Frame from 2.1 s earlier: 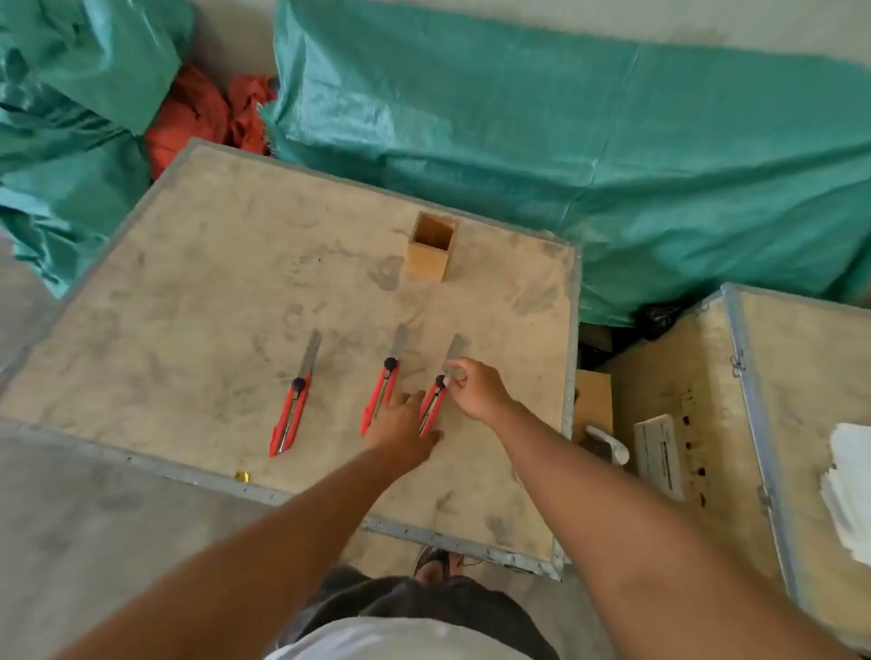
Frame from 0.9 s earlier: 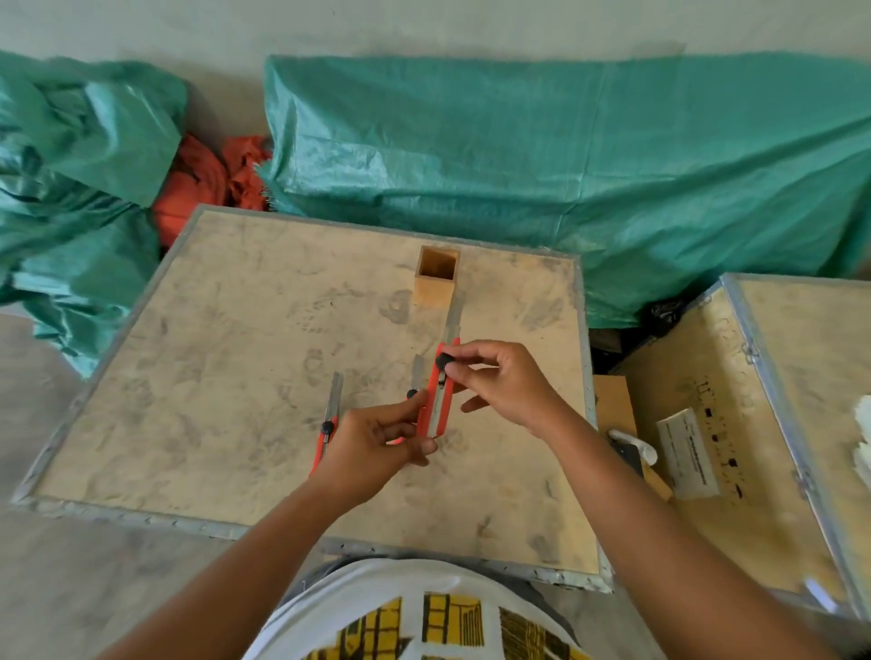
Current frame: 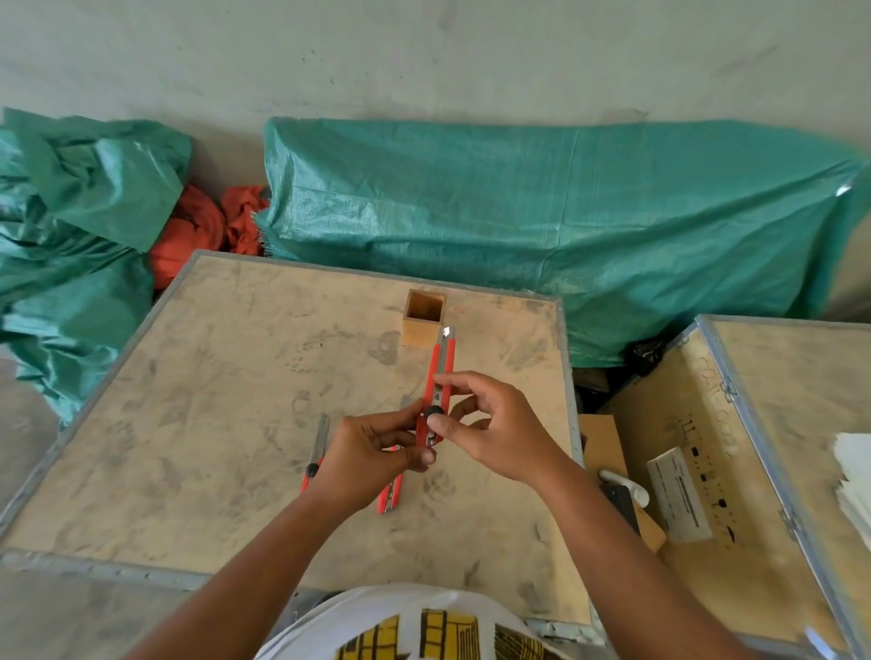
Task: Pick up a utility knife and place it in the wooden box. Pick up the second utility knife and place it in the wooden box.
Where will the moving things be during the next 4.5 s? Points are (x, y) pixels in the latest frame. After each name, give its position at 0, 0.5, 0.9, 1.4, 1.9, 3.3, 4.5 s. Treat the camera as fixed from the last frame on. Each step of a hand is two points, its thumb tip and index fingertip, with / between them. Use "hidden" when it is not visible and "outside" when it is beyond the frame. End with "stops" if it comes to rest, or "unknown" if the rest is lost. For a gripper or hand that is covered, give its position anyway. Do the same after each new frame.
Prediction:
red utility knife: (437, 385) (442, 383) (448, 347) (449, 277) (433, 311) (441, 297) (441, 297)
red utility knife: (391, 493) (391, 493) (391, 493) (391, 493) (391, 493) (398, 469) (415, 365)
left hand: (427, 460)/(429, 402) (433, 459)/(431, 403) (438, 405)/(440, 358) (429, 310)/(411, 279) (417, 314)/(410, 298) (393, 505)/(386, 471) (414, 435)/(404, 387)
right hand: (433, 418)/(432, 390) (435, 419)/(443, 404) (457, 346)/(454, 328) (453, 279)/(450, 263) (444, 303)/(439, 290) (398, 440)/(399, 433) (410, 405)/(408, 386)

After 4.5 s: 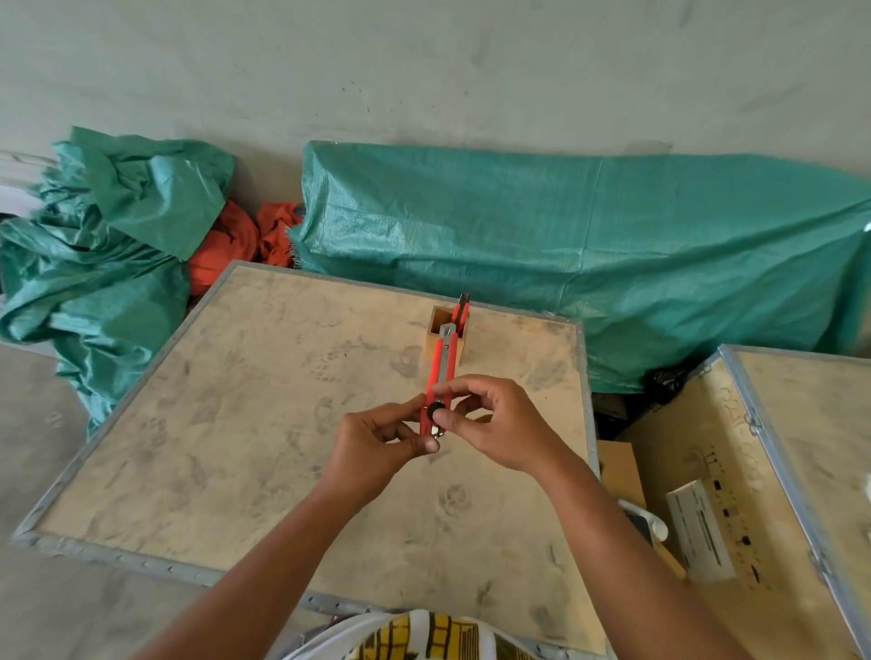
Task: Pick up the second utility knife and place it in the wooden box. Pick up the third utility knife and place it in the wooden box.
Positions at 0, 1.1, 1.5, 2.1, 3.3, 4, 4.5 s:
red utility knife: (440, 377) (468, 299) (456, 305) (446, 312) stops
red utility knife: (339, 470) (339, 470) (339, 470) (339, 470) (317, 502) (327, 473) (360, 432)
left hand: (438, 443)/(430, 396) (452, 340)/(443, 318) (444, 331)/(429, 314) (443, 330)/(426, 314) (312, 521)/(314, 505) (324, 505)/(330, 477) (366, 484)/(361, 445)
right hand: (436, 414)/(434, 396) (475, 307)/(469, 290) (462, 309)/(455, 297) (462, 321)/(450, 307) (337, 486)/(333, 473) (346, 451)/(344, 443) (379, 415)/(376, 399)

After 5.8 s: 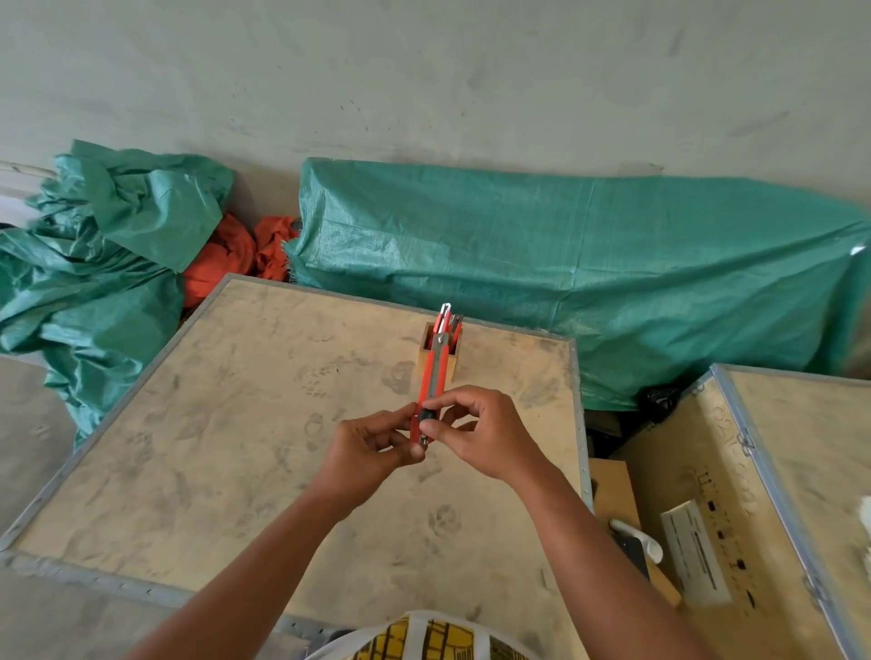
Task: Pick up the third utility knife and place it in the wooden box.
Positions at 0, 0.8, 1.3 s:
red utility knife: (431, 385) (471, 307) (453, 316)
left hand: (420, 453)/(418, 409) (443, 355)/(431, 328) (440, 354)/(430, 333)
right hand: (424, 424)/(427, 405) (469, 327)/(469, 313) (451, 343)/(450, 328)

